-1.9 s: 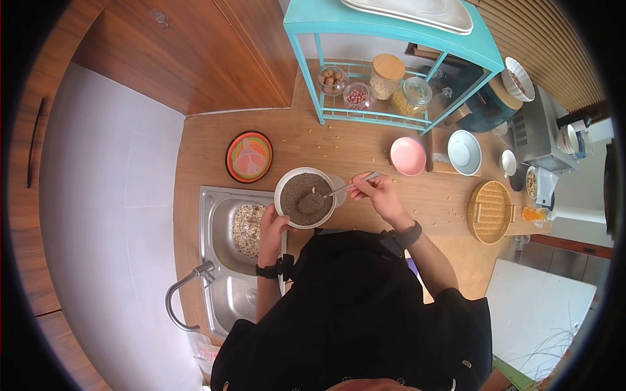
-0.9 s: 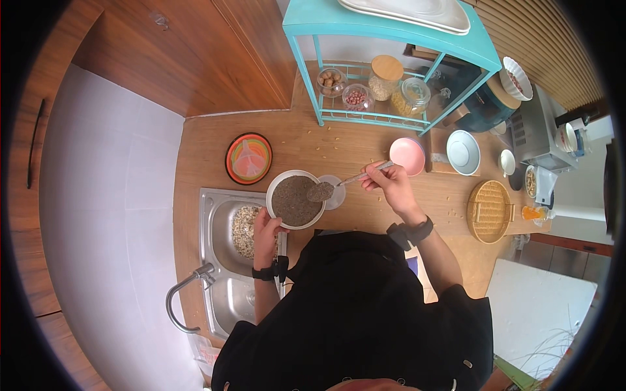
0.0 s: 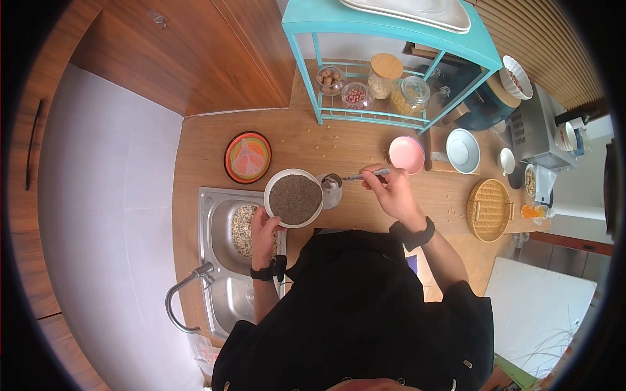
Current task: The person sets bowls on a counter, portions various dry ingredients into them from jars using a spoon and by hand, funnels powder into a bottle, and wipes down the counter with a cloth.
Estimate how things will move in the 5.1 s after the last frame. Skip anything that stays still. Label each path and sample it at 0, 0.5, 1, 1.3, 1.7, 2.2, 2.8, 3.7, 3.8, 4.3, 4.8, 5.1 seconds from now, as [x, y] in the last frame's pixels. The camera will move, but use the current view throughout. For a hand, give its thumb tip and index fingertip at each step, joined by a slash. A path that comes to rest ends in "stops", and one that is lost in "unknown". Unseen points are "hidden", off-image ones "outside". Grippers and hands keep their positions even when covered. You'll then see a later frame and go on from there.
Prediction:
white bowl of dark seeds: [296, 197] [297, 196] [302, 197] [299, 197] [290, 198] [286, 200] [294, 197] [293, 196] [291, 196] [281, 197] [296, 195] [302, 192]
metal spoon: [354, 177] [338, 186] [332, 191] [341, 183] [351, 176] [352, 176] [333, 185] [341, 184] [345, 180] [348, 180] [330, 180] [327, 193]
right hand: [365, 174]/[364, 174] [353, 184]/[348, 185] [351, 180]/[344, 185] [363, 170]/[355, 176] [372, 166]/[365, 170] [365, 171]/[363, 175] [347, 189]/[343, 186] [363, 171]/[355, 177] [366, 169]/[359, 174] [360, 184]/[358, 181] [344, 187]/[339, 182] [343, 186]/[335, 188]

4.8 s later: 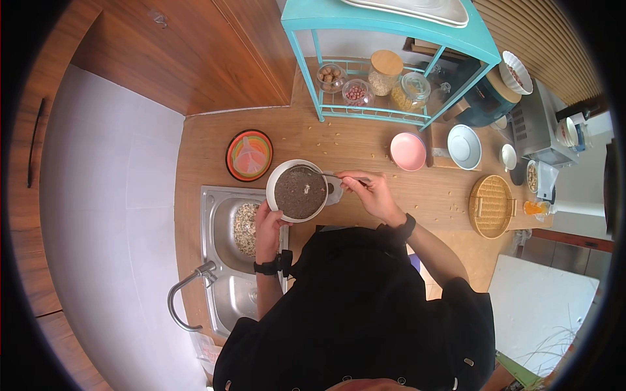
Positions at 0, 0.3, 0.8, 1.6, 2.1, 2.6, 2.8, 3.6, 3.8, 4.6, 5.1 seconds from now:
white bowl of dark seeds: [297, 191] [303, 188] [297, 191] [283, 193] [298, 191] [305, 186] [305, 188] [280, 191] [283, 191] [302, 185] [298, 191]
metal spoon: [332, 175] [328, 188] [336, 183] [353, 170] [333, 172] [331, 190] [330, 187] [354, 169] [351, 172] [335, 188] [334, 183]
left hand: [279, 212]/[280, 198] [283, 207]/[284, 195] [280, 211]/[281, 199] [268, 214]/[268, 202] [279, 210]/[280, 198] [285, 205]/[285, 195] [285, 206]/[286, 195] [266, 212]/[266, 201] [268, 212]/[268, 201] [282, 205]/[284, 192] [280, 209]/[281, 197]
right hand: [345, 181]/[340, 177] [344, 181]/[336, 183] [356, 172]/[349, 176] [369, 161]/[365, 165] [350, 179]/[344, 174] [349, 178]/[342, 183] [349, 174]/[343, 180] [368, 165]/[364, 167] [364, 176]/[361, 173] [352, 178]/[345, 181] [354, 171]/[347, 176]

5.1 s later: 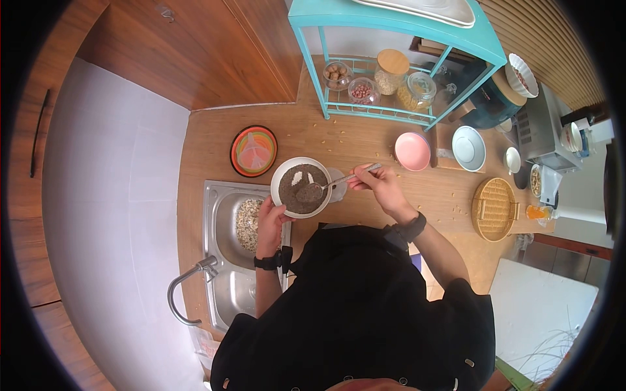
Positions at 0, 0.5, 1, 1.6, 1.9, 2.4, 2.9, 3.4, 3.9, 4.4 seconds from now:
white bowl of dark seeds: [301, 188] [285, 187] [299, 188] [310, 187] [310, 185] [308, 185] [309, 185] [303, 187] [282, 187] [302, 187]
metal spoon: [337, 181] [360, 166] [340, 171] [337, 175] [322, 200] [337, 190] [339, 192] [348, 177] [357, 175] [340, 173]
left hand: [282, 206]/[284, 194] [271, 208]/[270, 197] [279, 206]/[280, 195] [288, 205]/[289, 189] [288, 204]/[289, 188] [287, 204]/[287, 189] [288, 204]/[288, 189] [284, 205]/[284, 196] [266, 207]/[266, 199] [280, 205]/[282, 191]
right hand: [358, 169]/[350, 175] [376, 158]/[369, 163] [358, 178]/[355, 172] [356, 183]/[349, 178] [343, 206]/[337, 198] [356, 196]/[349, 192] [356, 183]/[349, 187] [369, 168]/[360, 172] [371, 174]/[369, 173] [359, 185]/[353, 177]

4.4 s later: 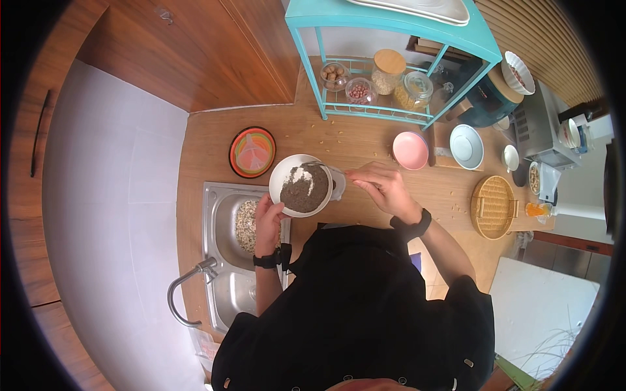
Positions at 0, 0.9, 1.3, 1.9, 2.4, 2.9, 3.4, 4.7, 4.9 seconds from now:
white bowl of dark seeds: [300, 186] [313, 185] [315, 186] [320, 187] [327, 187] [335, 196] [336, 203] [328, 194] [326, 195]
metal spoon: [338, 171] [332, 194] [329, 197] [351, 186] [353, 203] [370, 203] [361, 214] [360, 197] [354, 196]
right hand: [357, 182]/[351, 175] [355, 209]/[344, 201] [353, 213]/[344, 204] [364, 207]/[360, 198] [369, 216]/[365, 208] [380, 222]/[378, 214] [375, 225]/[371, 218] [374, 189]/[366, 193] [372, 187]/[363, 191]

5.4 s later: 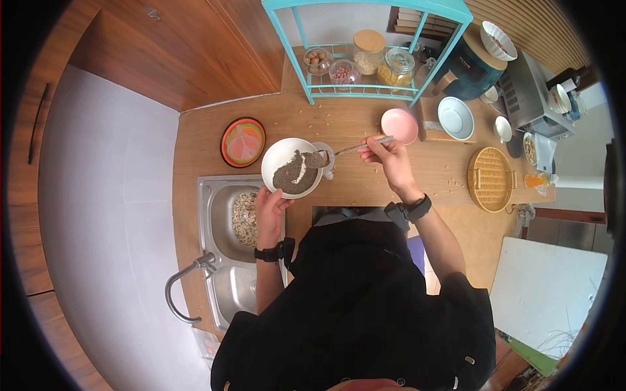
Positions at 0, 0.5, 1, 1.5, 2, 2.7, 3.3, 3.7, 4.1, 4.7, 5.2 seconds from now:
white bowl of dark seeds: [291, 168] [277, 173] [289, 167] [294, 166] [295, 165] [297, 166] [295, 163] [293, 163] [295, 159] [291, 159] [271, 161]
metal spoon: [348, 150] [349, 147] [325, 152] [324, 165] [320, 177] [320, 168] [320, 175] [324, 166] [335, 153] [329, 153] [343, 149]
left hand: [278, 190]/[278, 182] [265, 195]/[263, 189] [273, 189]/[274, 183] [277, 189]/[278, 176] [280, 189]/[280, 176] [283, 190]/[282, 176] [282, 187]/[280, 177] [281, 187]/[279, 177] [281, 182]/[281, 177] [281, 183]/[278, 179] [264, 185]/[262, 182]
right hand: [371, 139]/[363, 144] [357, 146]/[355, 146] [341, 163]/[335, 158] [341, 180]/[334, 172] [343, 195]/[332, 186] [335, 185]/[331, 177] [339, 190]/[333, 183] [339, 182]/[338, 175] [350, 144]/[344, 150] [353, 143]/[345, 147] [355, 153]/[354, 150]

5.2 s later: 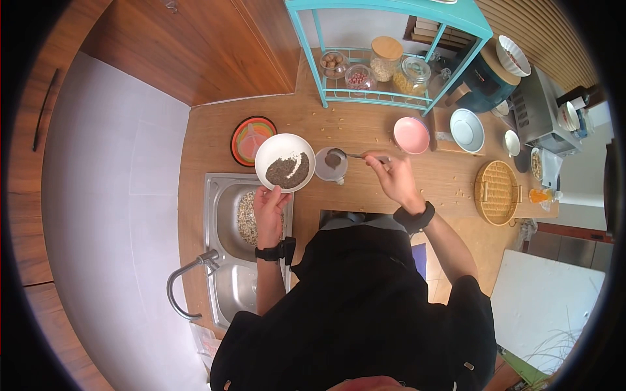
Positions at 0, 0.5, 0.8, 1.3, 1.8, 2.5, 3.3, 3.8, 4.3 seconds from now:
white bowl of dark seeds: [285, 163] [313, 159] [313, 155] [306, 159] [287, 161] [317, 162] stops
metal spoon: [358, 156] [334, 158] [341, 168] [349, 158] [350, 157] [332, 163] [332, 181] [337, 168] [353, 174]
left hand: [276, 187]/[274, 183] [293, 180]/[294, 175] [296, 176]/[297, 172] [291, 182]/[291, 178] [277, 185]/[275, 181] [296, 183]/[296, 176] stops
right hand: [370, 161]/[369, 157] [352, 166]/[344, 160] [362, 165]/[354, 166] [375, 150]/[365, 153] [365, 168]/[361, 160] [348, 179]/[343, 170] [351, 194]/[345, 187] [358, 184]/[353, 176] [373, 179]/[367, 174]

